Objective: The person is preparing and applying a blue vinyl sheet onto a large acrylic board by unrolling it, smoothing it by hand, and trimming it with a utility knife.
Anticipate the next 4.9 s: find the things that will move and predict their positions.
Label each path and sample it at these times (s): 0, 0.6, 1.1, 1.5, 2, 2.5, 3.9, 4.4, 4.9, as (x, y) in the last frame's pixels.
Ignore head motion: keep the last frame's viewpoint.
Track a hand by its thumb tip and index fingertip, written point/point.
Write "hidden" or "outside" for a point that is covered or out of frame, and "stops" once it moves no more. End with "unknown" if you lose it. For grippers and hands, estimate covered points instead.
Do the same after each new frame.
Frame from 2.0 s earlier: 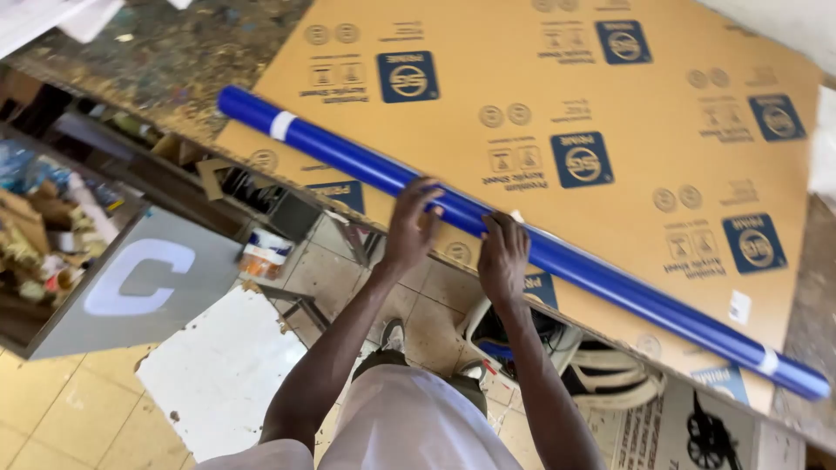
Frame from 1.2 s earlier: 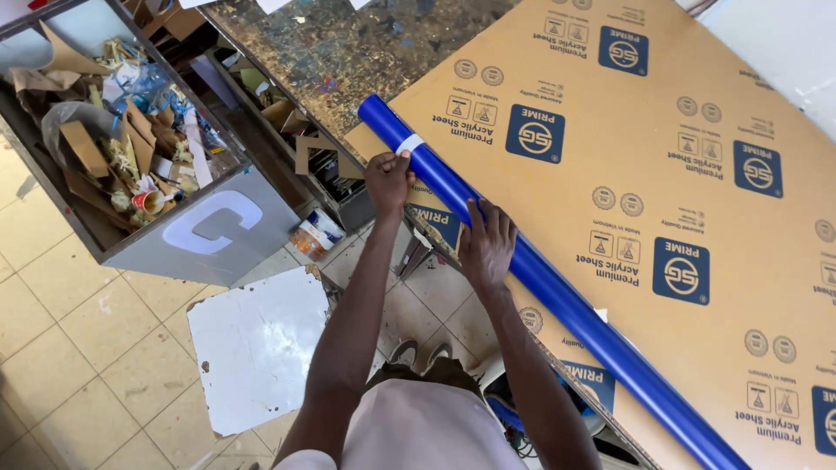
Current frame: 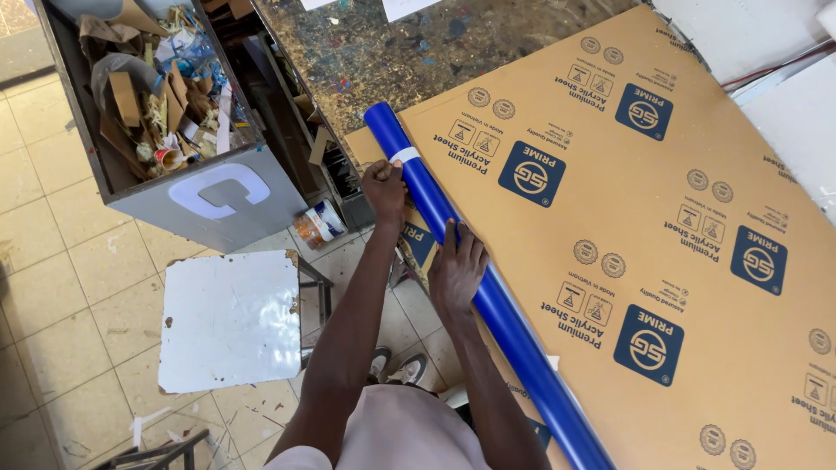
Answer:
white tape strip: (404, 155) (403, 155) (402, 157) (401, 155) (402, 153) (403, 152) (408, 144) stops
left hand: (395, 161)/(388, 162) (389, 160)/(389, 161) (389, 162)/(392, 164) (387, 160)/(394, 163) (379, 157)/(380, 156) (396, 154)/(397, 153) (401, 158)/(406, 159) (400, 155)/(411, 154) (399, 156)/(405, 158)

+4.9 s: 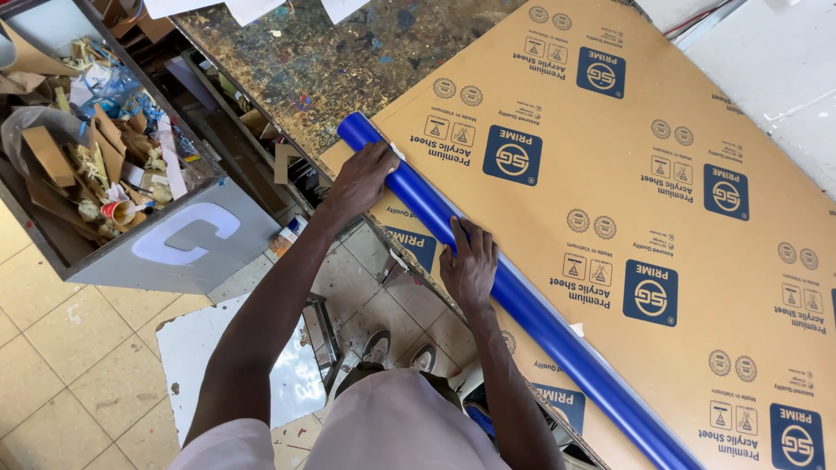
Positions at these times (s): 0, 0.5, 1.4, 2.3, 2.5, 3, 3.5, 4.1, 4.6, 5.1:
blue vinyl roll: (533, 313) (532, 316) (570, 349) (605, 401) (611, 392) (628, 391) (647, 402) (646, 410) (656, 416) (656, 420)
white tape strip: (397, 153) (389, 171) stops
left hand: (385, 170)/(393, 172) (354, 192)/(358, 196) (561, 392)/(583, 391) outside outside outside outside outside outside outside
right hand: (450, 245)/(451, 220) (449, 245)/(451, 220) (570, 394)/(573, 385) outside outside outside outside outside outside outside

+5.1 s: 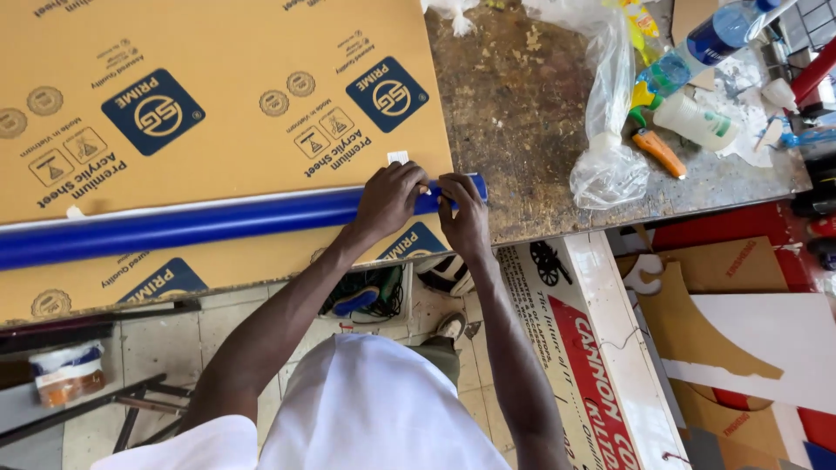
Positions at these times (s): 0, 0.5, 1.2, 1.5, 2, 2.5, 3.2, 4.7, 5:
blue vinyl roll: (85, 239) (75, 244) (55, 261) (61, 271) (57, 280) (65, 289) (85, 311) (62, 294) (55, 299)
white tape strip: (74, 213) (74, 213) (74, 213) (74, 213) (74, 213) (74, 213) (74, 213) (78, 265) (89, 269)
white tape strip: (426, 189) (416, 169) (446, 248) stops
left hand: (427, 184)/(425, 188) (415, 159)/(414, 160) (338, 222)/(322, 209) (282, 225)/(264, 220) (196, 228)/(176, 209) (164, 237)/(150, 231) (142, 284)/(76, 298) (53, 283)/(42, 267) (48, 292)/(38, 279)
right hand: (443, 193)/(435, 180) (443, 211)/(434, 194) (394, 227)/(393, 200) (361, 249)/(351, 212) (303, 266)/(298, 226) (312, 269)/(291, 236) (312, 296)/(285, 264) (44, 270)/(49, 271) (62, 268)/(69, 274)

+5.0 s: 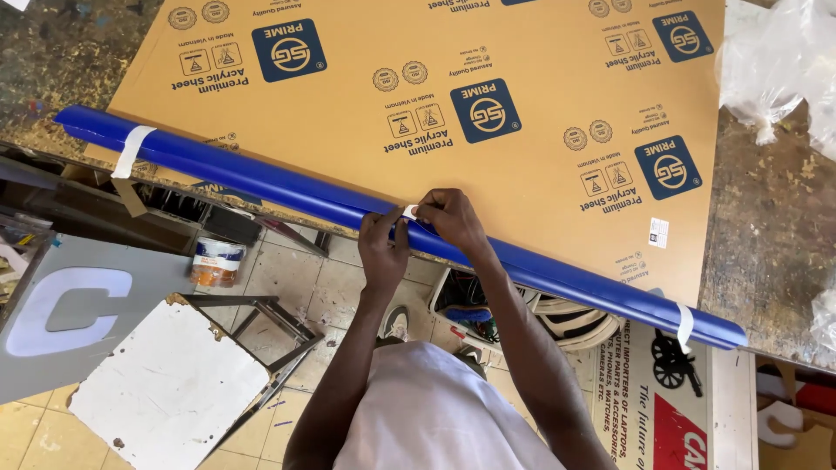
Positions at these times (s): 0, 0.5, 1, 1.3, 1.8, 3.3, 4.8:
blue vinyl roll: (398, 227) (398, 228) (410, 224) (413, 222) (418, 219) (481, 248) (481, 249)
white tape strip: (410, 211) (418, 200) (488, 191) (548, 198) (574, 217) (580, 222) (580, 222)
white tape strip: (684, 326) (684, 326) (684, 326) (684, 326) (684, 326) (712, 303) (703, 259)
left hand: (400, 220)/(402, 209) (398, 221)/(401, 209) (404, 214)/(409, 204) (404, 210)/(411, 202) (409, 205)/(416, 196) (687, 293)/(690, 284) (688, 311)/(698, 302)
right hand: (418, 207)/(416, 212) (429, 192)/(427, 195) (496, 192)/(494, 192) (557, 198)/(556, 197) (572, 223)/(573, 217) (710, 310)/(712, 306) (689, 261)/(690, 258)

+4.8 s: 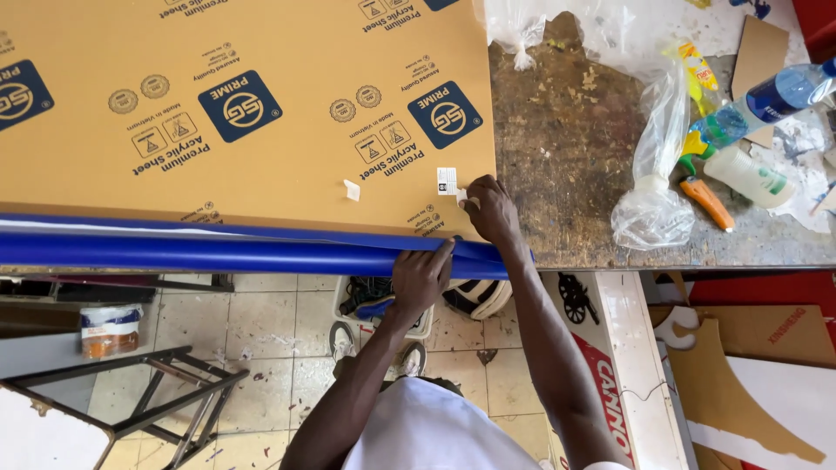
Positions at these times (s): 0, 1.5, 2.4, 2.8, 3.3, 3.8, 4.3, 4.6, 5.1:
blue vinyl roll: (176, 249) (82, 258) outside outside outside (36, 244) (30, 239) (72, 245) (137, 253)
white tape strip: outside outside outside outside outside outside (110, 179) stops
left hand: (450, 252)/(457, 241) outside outside outside outside outside outside outside outside
right hand: (467, 202)/(467, 199) (38, 276)/(25, 236) outside outside outside outside (117, 195)/(115, 179) (104, 217)/(102, 198) (148, 269)/(143, 232)

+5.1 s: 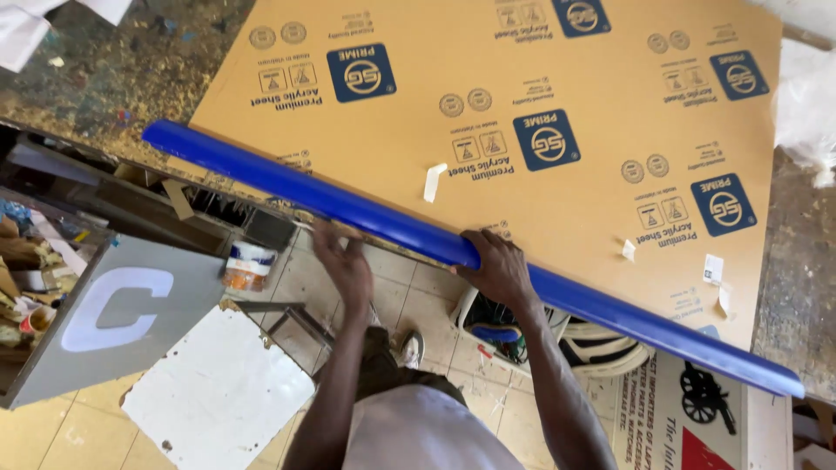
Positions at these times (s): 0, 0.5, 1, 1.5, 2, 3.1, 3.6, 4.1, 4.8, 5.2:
blue vinyl roll: (451, 249) (445, 255) (472, 242) (564, 252) (540, 235) (543, 55) (542, 92) (539, 80) (534, 32) (556, 26)
left hand: (357, 228)/(319, 219) (449, 262)/(416, 223) (486, 166)/(494, 136) (588, 239)/(582, 228) (635, 183)/(635, 175) outside outside outside outside outside
right hand: (456, 267)/(460, 233) (444, 273)/(460, 241) (455, 270)/(466, 229) (548, 260)/(562, 243) (622, 288)/(606, 257) (577, 120)/(558, 120) outside (599, 9)/outside outside outside

